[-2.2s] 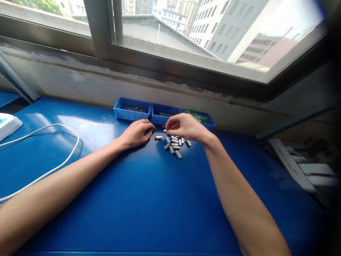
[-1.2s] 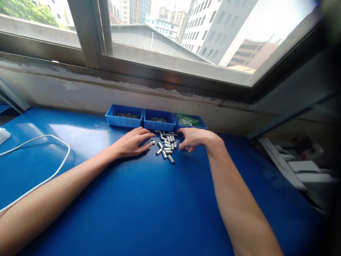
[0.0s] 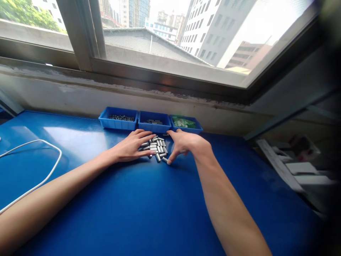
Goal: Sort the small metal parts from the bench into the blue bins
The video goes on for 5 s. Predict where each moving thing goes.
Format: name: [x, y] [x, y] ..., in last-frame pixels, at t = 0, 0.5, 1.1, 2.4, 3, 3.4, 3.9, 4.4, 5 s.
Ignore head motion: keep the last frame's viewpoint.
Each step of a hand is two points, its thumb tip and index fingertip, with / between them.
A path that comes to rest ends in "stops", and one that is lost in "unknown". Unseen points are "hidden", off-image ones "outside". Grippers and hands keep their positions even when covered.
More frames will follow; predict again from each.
small metal cylinder: hidden hidden hidden hidden [161, 140] [162, 139] [154, 123] hidden hidden
left hand: [154, 154]/[157, 136] [152, 156]/[156, 138] [152, 149]/[156, 137] [144, 137]/[151, 133] [145, 141]/[152, 137] [145, 141]/[153, 138] [146, 140]/[149, 138] [146, 139]/[147, 143] [144, 135]/[144, 133]
right hand: [169, 165]/[167, 132] [166, 158]/[162, 139] [163, 143]/[160, 141] [158, 135]/[154, 134] [163, 143]/[166, 142] [164, 141]/[165, 141] [155, 128]/[156, 125] [151, 131]/[149, 133] [149, 134]/[146, 129]

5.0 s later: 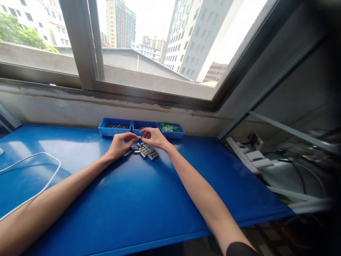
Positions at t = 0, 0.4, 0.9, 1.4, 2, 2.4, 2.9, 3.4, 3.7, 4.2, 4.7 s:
small metal cylinder: [139, 137] [139, 139] [150, 126] hidden hidden hidden hidden hidden hidden hidden hidden
small metal cylinder: hidden hidden hidden hidden [136, 139] [139, 135] [141, 134] hidden hidden hidden hidden
small metal cylinder: hidden hidden hidden hidden [136, 147] [136, 147] [136, 147] [136, 145] [136, 145] [138, 137] [138, 138]
left hand: [139, 139]/[139, 138] [141, 140]/[136, 139] [136, 144]/[140, 142] [136, 145]/[143, 145] [137, 139]/[137, 136] [138, 137]/[137, 134] [138, 134]/[138, 132] [135, 148]/[144, 140] [139, 146]/[143, 140] [138, 140]/[136, 129] [138, 140]/[136, 129]
right hand: [143, 139]/[140, 135] [141, 138]/[139, 136] [153, 125]/[152, 124] [148, 142]/[146, 139] [147, 139]/[145, 138] [140, 137]/[138, 135] [143, 133]/[143, 131] [150, 125]/[149, 122] [146, 129]/[144, 128] [140, 139]/[139, 137] [138, 140]/[137, 138]

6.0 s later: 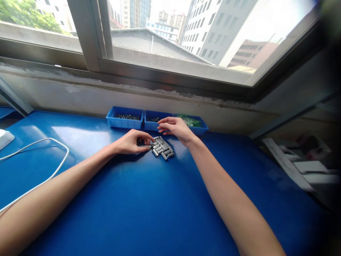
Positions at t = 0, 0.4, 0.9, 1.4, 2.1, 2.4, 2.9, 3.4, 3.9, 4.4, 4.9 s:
small metal cylinder: [153, 144] [148, 134] [150, 135] hidden hidden hidden hidden hidden hidden hidden hidden
left hand: [151, 149]/[156, 143] [150, 134]/[150, 127] [149, 133]/[148, 126] [151, 143]/[160, 140] [151, 140]/[150, 139] [155, 141]/[151, 137] [156, 144]/[152, 139] [155, 148]/[163, 142] [152, 143]/[159, 141] [153, 145]/[159, 142] [147, 140]/[155, 139]
right hand: [160, 125]/[158, 124] [157, 130]/[154, 129] [151, 137]/[149, 134] [165, 118]/[165, 116] [170, 136]/[168, 133] [162, 139]/[160, 134] [158, 139]/[158, 138] [165, 122]/[165, 120] [172, 134]/[171, 132] [169, 136]/[167, 134] [169, 135]/[167, 134]

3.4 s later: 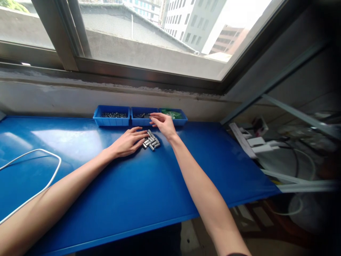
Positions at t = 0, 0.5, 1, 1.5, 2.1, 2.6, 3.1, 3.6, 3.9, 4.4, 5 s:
small metal cylinder: hidden hidden hidden [140, 137] [140, 137] [140, 137] [141, 137] [140, 134] [142, 130] [144, 130] hidden
left hand: [144, 141]/[150, 135] [141, 137]/[147, 134] [142, 139]/[147, 136] [136, 134]/[143, 133] [140, 132]/[139, 129] [142, 135]/[140, 128] [141, 138]/[144, 136] [141, 135]/[142, 129] [141, 134]/[140, 128] [142, 135]/[141, 129] [148, 143]/[153, 134]
right hand: [151, 117]/[150, 115] [158, 127]/[156, 126] [155, 129]/[154, 128] [155, 128]/[153, 128] [156, 128]/[154, 127] [143, 132]/[142, 130] [152, 119]/[151, 115] [155, 127]/[152, 125] [152, 128]/[149, 126] [147, 130]/[145, 127] [157, 128]/[152, 125]

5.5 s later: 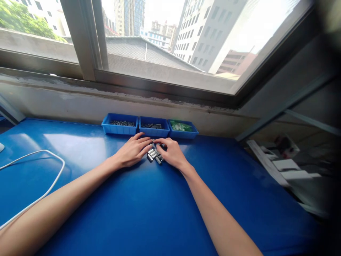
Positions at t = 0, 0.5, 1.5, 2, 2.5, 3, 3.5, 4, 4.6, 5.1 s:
small metal cylinder: hidden [149, 144] [155, 137] hidden hidden hidden hidden hidden hidden hidden
small metal cylinder: hidden hidden [149, 147] [148, 146] [148, 142] [149, 141] [161, 129] hidden hidden hidden
left hand: [150, 148]/[154, 141] [143, 147]/[149, 144] [149, 148]/[149, 147] [148, 147]/[147, 146] [148, 144]/[146, 141] [149, 146]/[145, 141] [150, 153]/[153, 151] [152, 168]/[158, 150] [151, 157]/[153, 146] [152, 158]/[156, 149]
right hand: [158, 146]/[153, 142] [152, 144]/[149, 142] [162, 131]/[162, 129] [154, 141]/[151, 138] [159, 132]/[158, 130] [151, 142]/[150, 141] [163, 129]/[164, 129] [161, 148]/[162, 142] [158, 157]/[155, 145] [161, 155]/[159, 148]

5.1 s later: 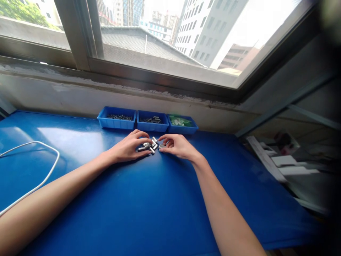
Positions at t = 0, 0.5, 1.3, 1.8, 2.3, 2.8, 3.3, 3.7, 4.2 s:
small metal cylinder: [155, 139] [155, 139] [155, 139] [157, 137] [159, 137] [161, 117] hidden hidden hidden
small metal cylinder: hidden hidden [160, 147] [160, 147] [160, 147] [160, 147] [159, 145] [161, 133] hidden
right hand: [160, 150]/[158, 142] [159, 149]/[159, 145] [161, 128]/[160, 126] [162, 139]/[156, 137] [159, 137]/[158, 136] [164, 124]/[165, 120] [160, 148]/[158, 142] [163, 137]/[164, 133] [165, 127]/[166, 119]

